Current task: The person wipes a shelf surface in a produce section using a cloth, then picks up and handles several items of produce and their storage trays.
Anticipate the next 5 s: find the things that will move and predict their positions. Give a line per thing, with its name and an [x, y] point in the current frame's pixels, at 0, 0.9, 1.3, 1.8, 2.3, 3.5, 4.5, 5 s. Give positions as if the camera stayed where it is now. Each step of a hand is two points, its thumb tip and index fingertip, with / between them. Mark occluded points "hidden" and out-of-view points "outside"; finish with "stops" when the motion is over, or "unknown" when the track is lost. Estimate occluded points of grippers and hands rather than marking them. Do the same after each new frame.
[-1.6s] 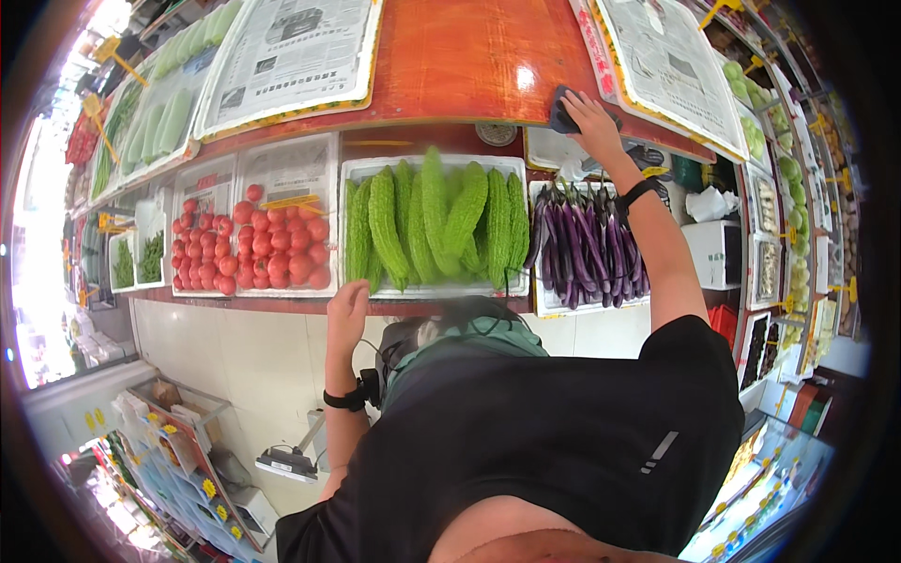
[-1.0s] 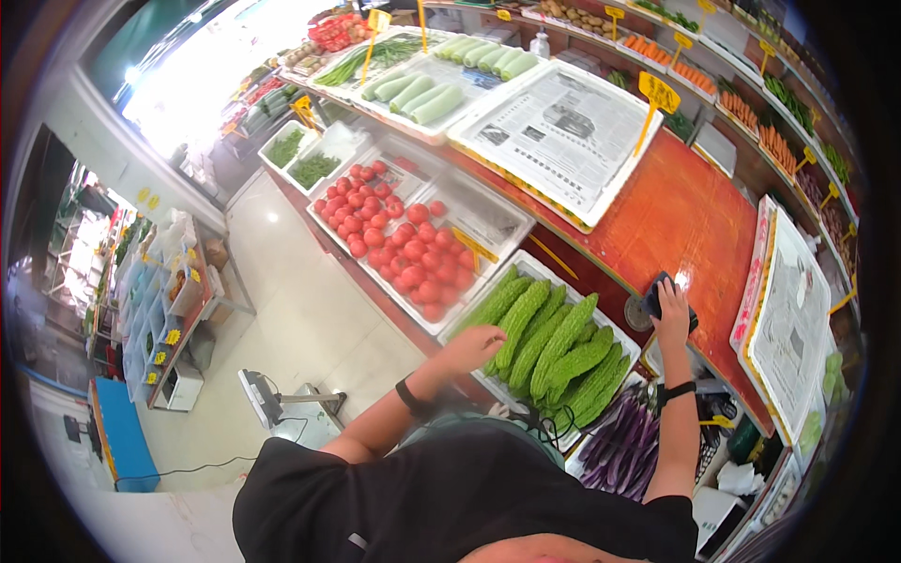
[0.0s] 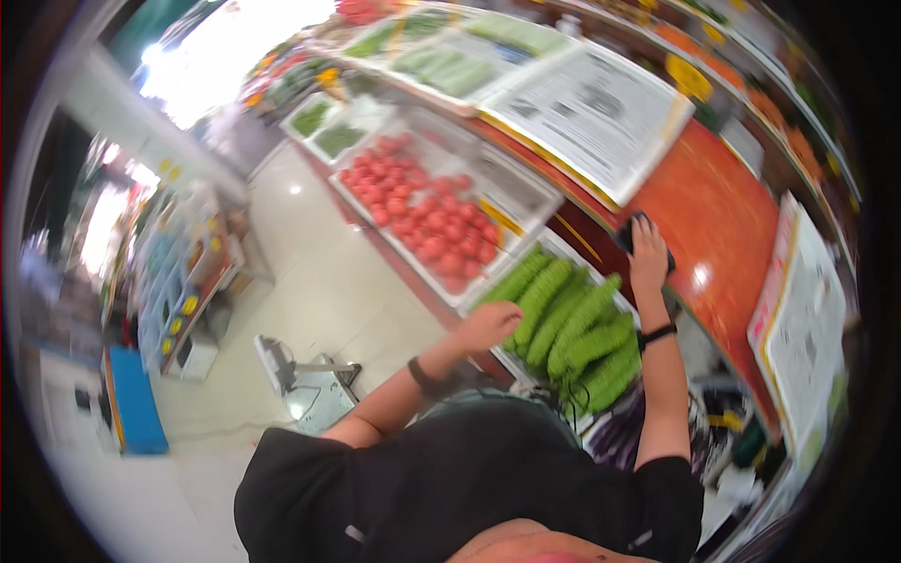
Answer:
dark gray cloth: [642, 242] [668, 257] [663, 190] [721, 156] [706, 193] [733, 200] [748, 237] [766, 203]
left hand: [518, 321]/[520, 316] [624, 251]/[615, 238] [620, 256]/[612, 242] [609, 262]/[605, 250] [616, 258]/[610, 246] [616, 255]/[610, 243] [613, 254]/[604, 242] [610, 261]/[600, 247]
right hand: [633, 254]/[640, 220] [652, 270]/[664, 239] [653, 191]/[659, 167] [715, 155]/[723, 149] [698, 200]/[702, 179] [722, 195]/[732, 183] [744, 225]/[761, 231] [756, 194]/[771, 198]

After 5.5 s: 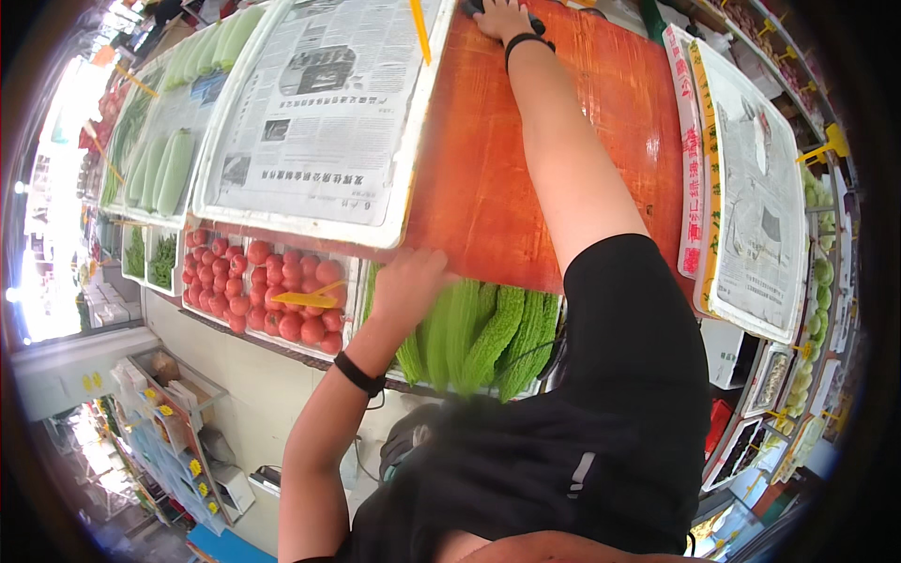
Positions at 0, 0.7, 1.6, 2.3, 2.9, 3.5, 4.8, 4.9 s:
dark gray cloth: [498, 14] [463, 166] [545, 447] [593, 476] [632, 503] [641, 483] [642, 470] [643, 468]
white foam tray lined with torn newspaper: [756, 183] [756, 183] [756, 183] [756, 183] [756, 199] [729, 185] [564, 117] [566, 125]
left hand: [454, 278]/[433, 272] [431, 270]/[424, 263] [358, 224]/[334, 194] [403, 248]/[393, 213] [703, 254]/[684, 245] [646, 236]/[639, 220] [482, 232]/[472, 220] [531, 247]/[533, 221]
right hand: [474, 15]/outside [446, 186]/[439, 147] [555, 448]/[561, 432] [610, 485]/[613, 468] [642, 512]/[646, 499] [654, 491]/[655, 479] [655, 476]/[656, 464] [657, 472]/[658, 460]

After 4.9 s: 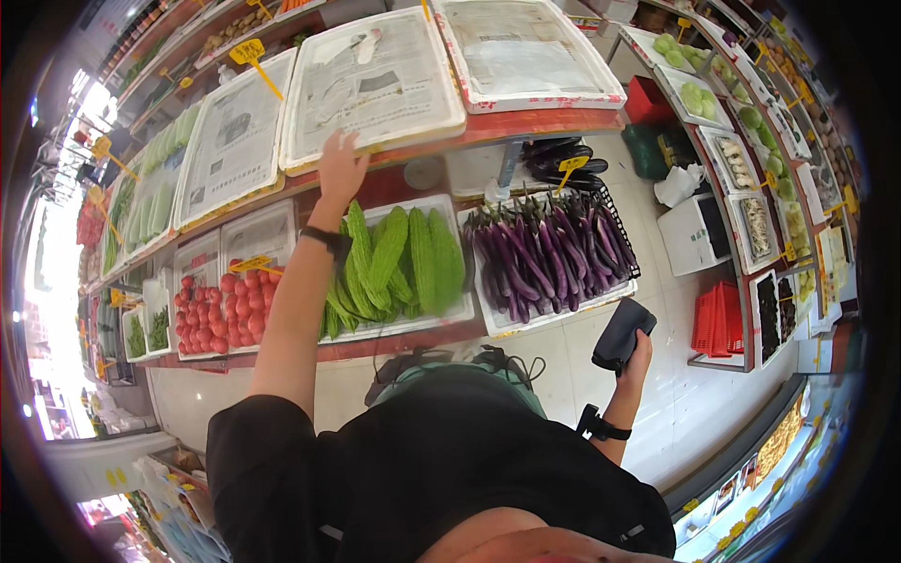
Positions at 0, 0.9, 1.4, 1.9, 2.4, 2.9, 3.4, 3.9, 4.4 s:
dark gray cloth: [622, 335] [582, 312] [513, 312] [487, 324] [501, 314] [561, 326] [595, 340] [572, 318] [435, 302]
white foam tray lined with printed newspaper: [234, 137] [234, 137] [234, 137] [235, 148] [227, 142] [289, 90] [359, 87] [364, 81] [364, 81]
left hand: [363, 153]/[353, 135] [242, 201]/[248, 202] [220, 203]/[231, 212] [227, 205]/[232, 209] [208, 198]/[220, 198] [267, 159]/[275, 159] [338, 146]/[344, 151] [320, 177]/[341, 184] [252, 277]/[265, 274]
right hand: [641, 329]/[635, 319] [600, 303]/[594, 293] [532, 302]/[529, 290] [506, 316]/[505, 302] [519, 306]/[518, 292] [580, 318]/[575, 306] [615, 335]/[609, 326] [593, 304]/[580, 299] [442, 277]/[433, 283]

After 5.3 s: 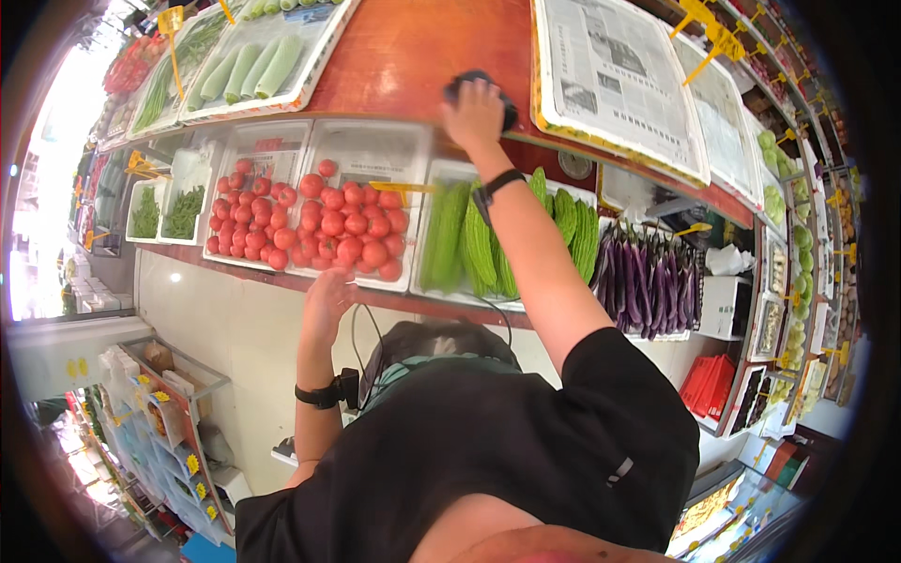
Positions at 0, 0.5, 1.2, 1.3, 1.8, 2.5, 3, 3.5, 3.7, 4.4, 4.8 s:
dark gray cloth: [479, 99] [470, 97] [347, 111] [377, 104] [374, 100] [386, 96] [394, 32] [365, 92] [366, 84] outside outside
left hand: [332, 270]/[345, 267] [339, 271]/[352, 266] [270, 224]/[281, 222] [270, 214]/[281, 215] [299, 210]/[308, 211] [389, 136]/[382, 132] [386, 118]/[383, 113] [392, 138]/[402, 133] stops
right hand: [444, 109]/[464, 81] [463, 112]/[487, 87] [352, 127]/[345, 98] [383, 116]/[379, 88] [356, 114]/[344, 93] [391, 109]/[368, 91] [389, 40]/[377, 26] [374, 106]/[341, 102] [377, 92]/[345, 86] outside [393, 4]/outside

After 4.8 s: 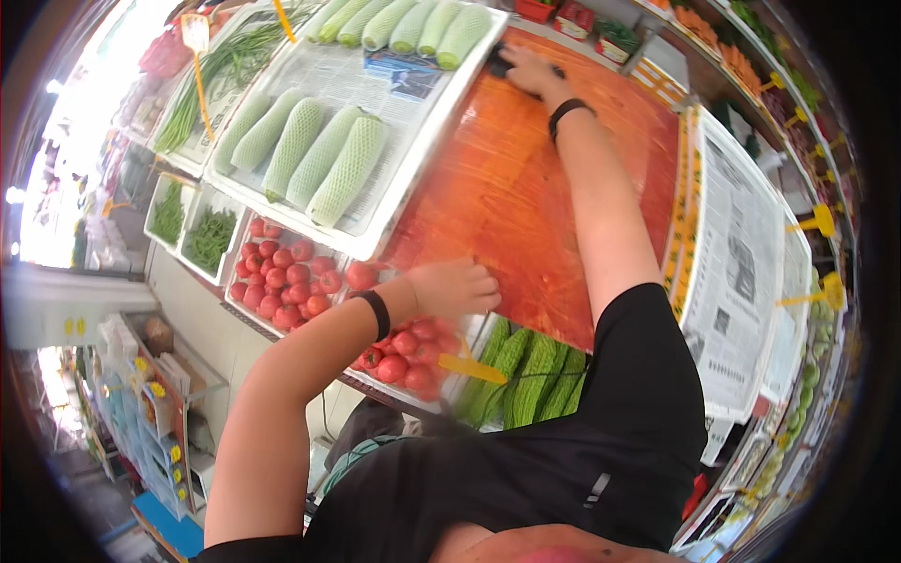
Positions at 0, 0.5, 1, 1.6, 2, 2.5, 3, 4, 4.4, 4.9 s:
dark gray cloth: [515, 65] [520, 227] [558, 111] [576, 70] [572, 253] [622, 193] [626, 76] [645, 199] [620, 320] [640, 239]
left hand: [474, 307]/[489, 299] [487, 294]/[497, 288] [476, 307]/[492, 298] [474, 315]/[490, 305] [486, 302]/[495, 291] [485, 306]/[493, 298] [474, 313]/[489, 304] [479, 294]/[490, 285] stops
right hand: [512, 72]/[500, 51] [506, 247]/[500, 203] [548, 112]/[551, 84] [570, 75]/[577, 54] [557, 266]/[569, 228] [606, 192]/[623, 164] [616, 75]/[626, 64] [631, 184]/[659, 191] [602, 307]/[634, 306] [628, 228]/[653, 234]

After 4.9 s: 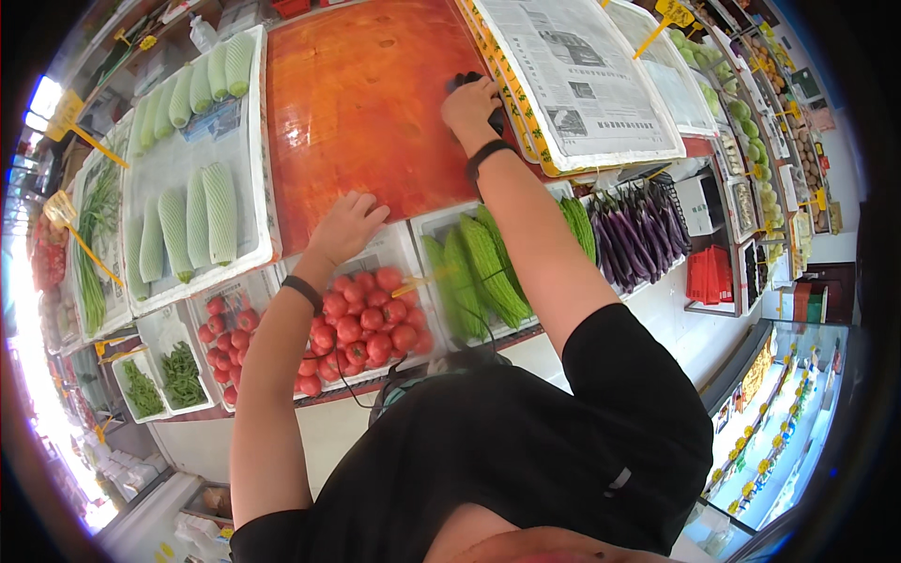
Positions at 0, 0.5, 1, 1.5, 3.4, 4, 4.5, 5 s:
dark gray cloth: [474, 99] [442, 26] outside [313, 44] [450, 169] [574, 171] [508, 175] [654, 175]
left hand: [383, 226]/[384, 213] [379, 238]/[381, 223] [378, 250]/[386, 234] [381, 242]/[389, 226] [344, 394]/[346, 389] [439, 362]/[439, 357] [464, 326]/[464, 319] [474, 297]/[474, 292]
right hand: [457, 98]/[482, 87] [426, 26]/[447, 20] outside [304, 51]/[296, 35] [452, 174]/[452, 152] [564, 167]/[562, 149] [507, 178]/[502, 163] [653, 182]/[657, 164]

